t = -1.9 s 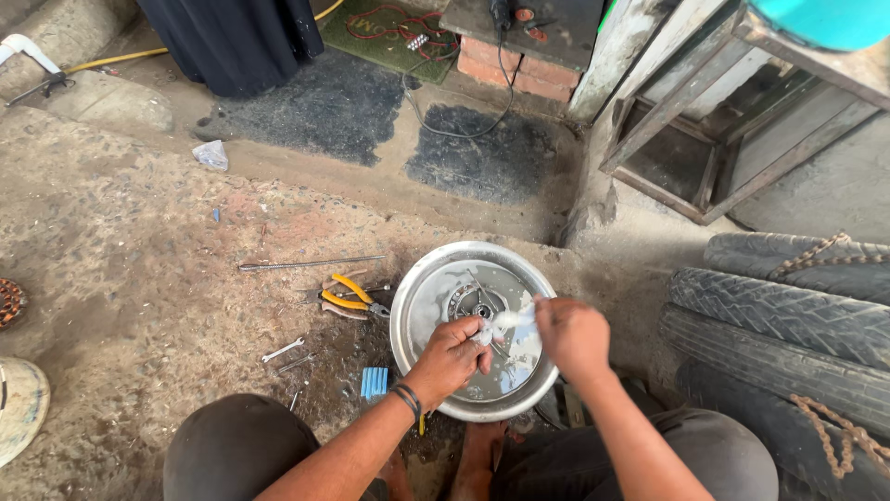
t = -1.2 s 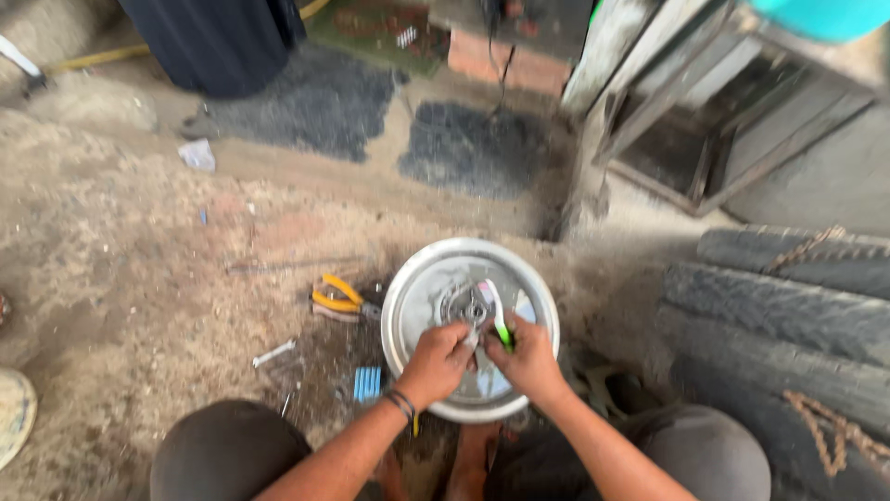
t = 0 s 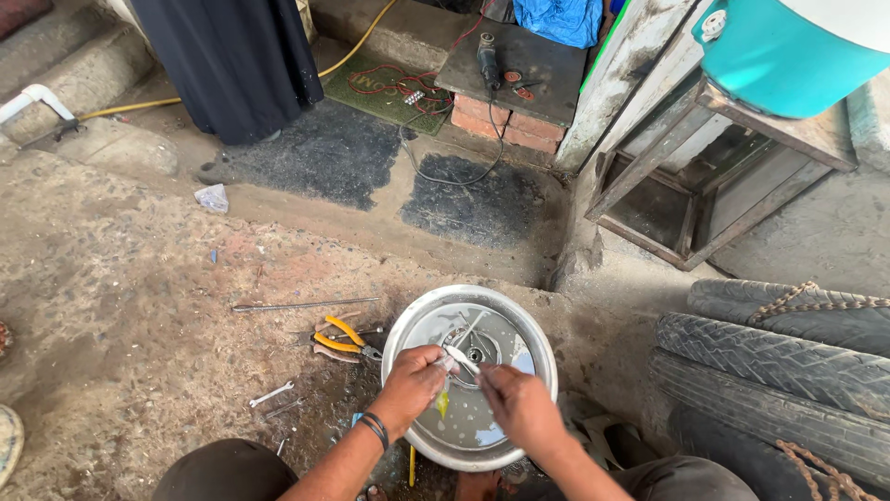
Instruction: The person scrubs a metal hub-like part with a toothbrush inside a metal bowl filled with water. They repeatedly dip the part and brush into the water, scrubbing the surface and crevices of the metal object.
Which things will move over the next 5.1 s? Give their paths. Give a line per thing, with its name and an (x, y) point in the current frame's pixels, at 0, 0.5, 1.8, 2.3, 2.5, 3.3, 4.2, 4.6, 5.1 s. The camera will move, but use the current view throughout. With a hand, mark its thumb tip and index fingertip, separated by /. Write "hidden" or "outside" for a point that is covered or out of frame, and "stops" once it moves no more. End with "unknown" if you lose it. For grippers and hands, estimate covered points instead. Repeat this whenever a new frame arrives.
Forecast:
white and green toothbrush: (473, 367) (501, 348) (484, 349) (470, 353) (504, 329) (508, 329) (491, 352) stops
thin metal spoke: (463, 337) (463, 350) (470, 324) (464, 323) (466, 336) (470, 340) (461, 358) (449, 338) (459, 350)
left hand: (451, 364)/(461, 373) (452, 371)/(462, 378) (438, 359)/(444, 338) (445, 347)/(455, 362) (449, 352)/(460, 370) (449, 364)/(466, 379) (454, 357)/(448, 361) (450, 356)/(447, 361) (451, 368)/(453, 370)
right hand: (492, 384)/(486, 371) (501, 368)/(496, 359) (495, 363)/(489, 357) (483, 373)/(482, 360) (504, 349)/(505, 345) (512, 343)/(514, 334) (490, 367)/(495, 360) (492, 364)/(491, 360) (500, 361)/(501, 350)

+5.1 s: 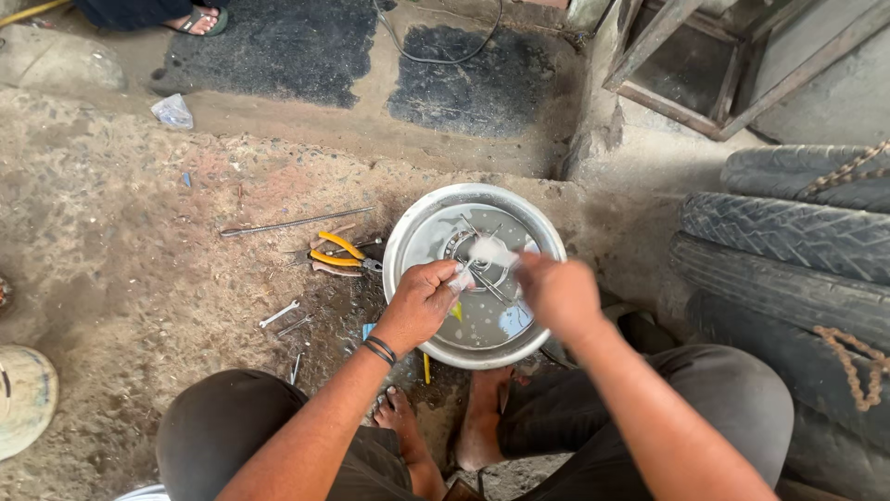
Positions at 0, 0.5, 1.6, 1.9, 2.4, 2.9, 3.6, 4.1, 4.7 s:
white and green toothbrush: (509, 259) (488, 275) (545, 265) (529, 276) (523, 282) (552, 260) (539, 270) (530, 277) (535, 260)
thin metal spoke: (470, 264) (475, 250) (502, 295) (499, 297) (497, 302) (490, 283) (499, 293) stops
left hand: (462, 285)/(465, 287) (462, 285)/(475, 287) (498, 307)/(516, 267) (499, 309)/(518, 270) (500, 310)/(518, 271) (483, 299)/(499, 287) (493, 305)/(497, 304) (491, 307)/(507, 270) (487, 307)/(499, 280)
right hand: (517, 272)/(517, 259) (499, 291)/(509, 286) (558, 225)/(561, 252) (541, 235)/(547, 259) (534, 242)/(544, 269) (563, 226)/(558, 253) (546, 231)/(550, 262) (543, 238)/(549, 268) (545, 230)/(550, 257)

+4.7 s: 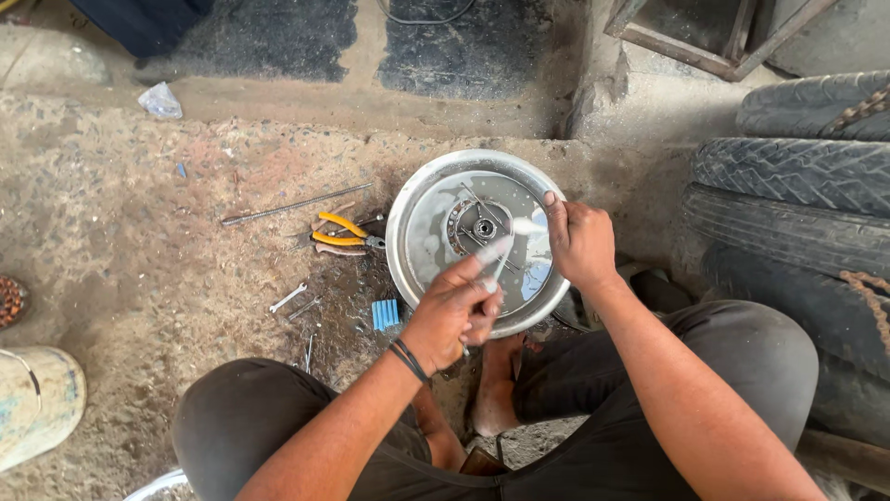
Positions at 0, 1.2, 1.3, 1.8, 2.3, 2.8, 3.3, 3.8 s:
white and green toothbrush: (540, 230) (527, 267) (529, 270) (482, 257) (499, 259) (501, 266) (521, 255) (508, 256)
thin metal spoke: (498, 270) hidden hidden hidden (463, 243) (477, 267) (462, 245) (443, 259)
left hand: (490, 282)/(501, 253) (464, 240)/(465, 235) (461, 247)/(461, 234) (471, 248)/(477, 246) (441, 205)/(447, 201) (471, 237)/(473, 237) (466, 228)/(467, 231) (449, 247)/(446, 248)
right hand: (547, 198)/(555, 225) (510, 261)/(504, 262) (513, 268)/(509, 269) (478, 268)/(489, 259) (488, 274)/(490, 274) (488, 274)/(486, 277) (505, 258)/(505, 263) (497, 263)/(499, 268)

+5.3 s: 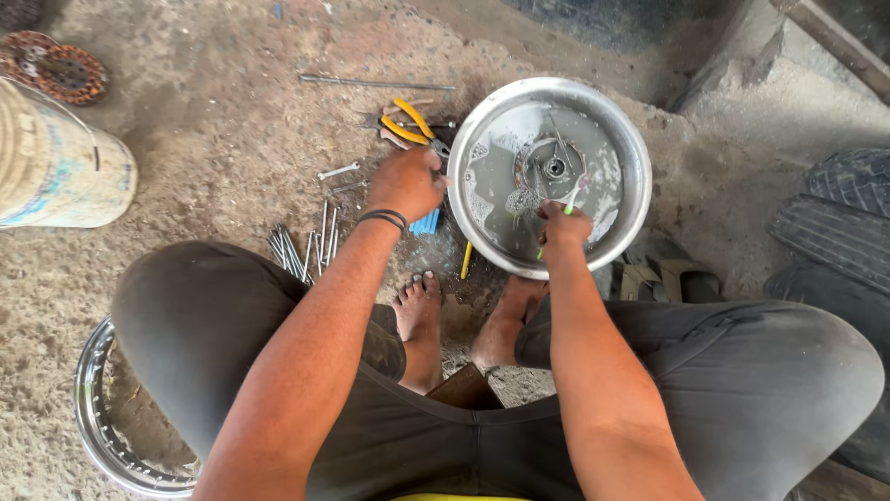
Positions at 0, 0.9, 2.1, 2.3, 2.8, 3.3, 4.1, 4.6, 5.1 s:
white and green toothbrush: (567, 210) (502, 152) (462, 219) (459, 213) (514, 196) (625, 162) (607, 153) (629, 131) (579, 155)
thin metal spoke: hidden (478, 64) (518, 30) (515, 36) (494, 54) (564, 131) (557, 148) (569, 137) (554, 140)
left hand: (447, 182)/(434, 171) (473, 81)/(468, 83) (511, 63)/(507, 56) (511, 66)/(504, 52) (502, 62)/(509, 58) (554, 140)/(563, 159) (550, 160)/(550, 173) (541, 157)/(547, 171) (532, 150)/(520, 163)
right hand: (547, 200)/(548, 205) (506, 154)/(488, 166) (458, 242)/(470, 247) (451, 237)/(464, 243) (435, 256)/(453, 258) (601, 156)/(602, 140) (604, 168)/(605, 153) (615, 180)/(607, 167) (601, 172)/(607, 163)

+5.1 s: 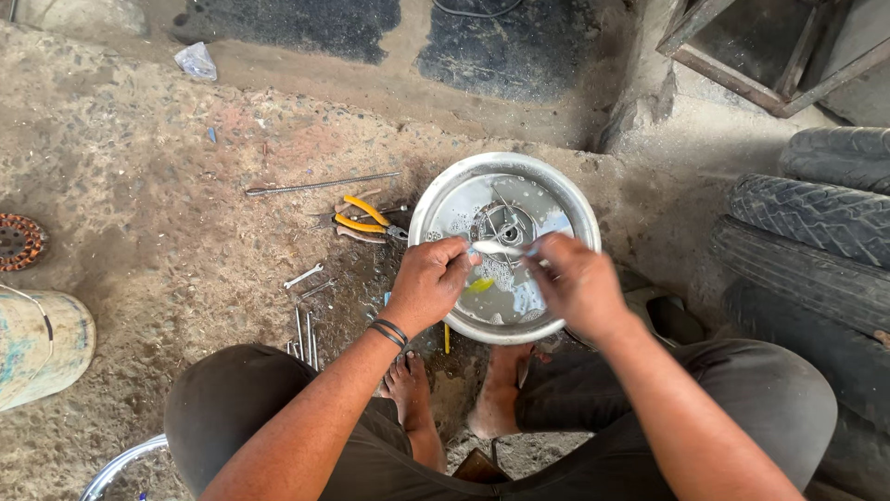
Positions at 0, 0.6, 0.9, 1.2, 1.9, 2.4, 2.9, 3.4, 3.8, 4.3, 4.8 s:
white and green toothbrush: (512, 250) (537, 245) (556, 234) (558, 229) (516, 253) (508, 261) (517, 251) (530, 255) (554, 232) (550, 236) (538, 239)
thin metal spoke: (485, 242) (490, 248) (495, 246) (497, 246) (494, 238) (492, 235) (504, 238) (502, 239) (498, 237) (504, 240) (494, 236)
left hand: (467, 257)/(460, 269) (480, 260)/(474, 265) (484, 257)/(477, 259) (484, 261)/(479, 267) (479, 252)/(485, 272) (485, 255)/(483, 269) (495, 257)/(506, 273) (489, 255)/(499, 272) (487, 259)/(504, 263) (489, 263)/(503, 270) (483, 260)/(496, 264)
right hand: (536, 261)/(539, 255) (557, 249)/(557, 244) (551, 249)/(559, 247) (560, 240)/(561, 239) (539, 252)/(542, 248) (513, 272)/(531, 277) (517, 261)/(535, 263) (524, 267)/(538, 268) (551, 243)/(568, 246) (551, 240)/(568, 246) (541, 246)/(560, 253)

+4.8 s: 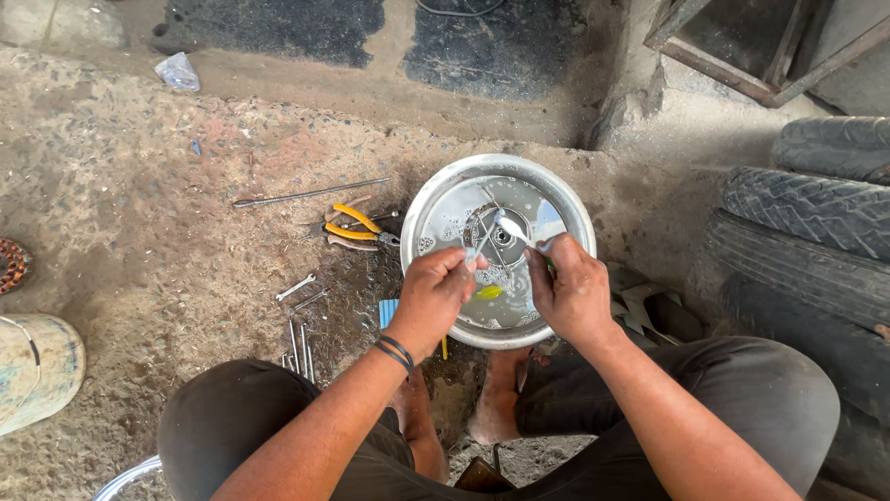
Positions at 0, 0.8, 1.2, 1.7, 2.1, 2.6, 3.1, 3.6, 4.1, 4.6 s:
white and green toothbrush: (528, 242) (502, 268) (520, 244) (516, 251) (492, 272) (504, 267) (511, 258) (521, 248) (534, 234) (526, 240)
left hand: (474, 266)/(488, 269) (469, 264)/(477, 278) (464, 266)/(471, 280) (463, 266)/(456, 276) (465, 261)/(456, 268) (463, 260)/(447, 270) (463, 261)/(449, 266) (457, 270)/(455, 263) (470, 257)/(447, 273) (473, 256)/(471, 276)
right hand: (532, 249)/(551, 255) (508, 278)/(521, 279) (517, 261)/(528, 265) (514, 265)/(527, 267) (505, 275)/(514, 282) (508, 272)/(521, 276) (511, 273)/(519, 274) (513, 266)/(521, 265) (528, 250)/(543, 260) (521, 257)/(526, 261)

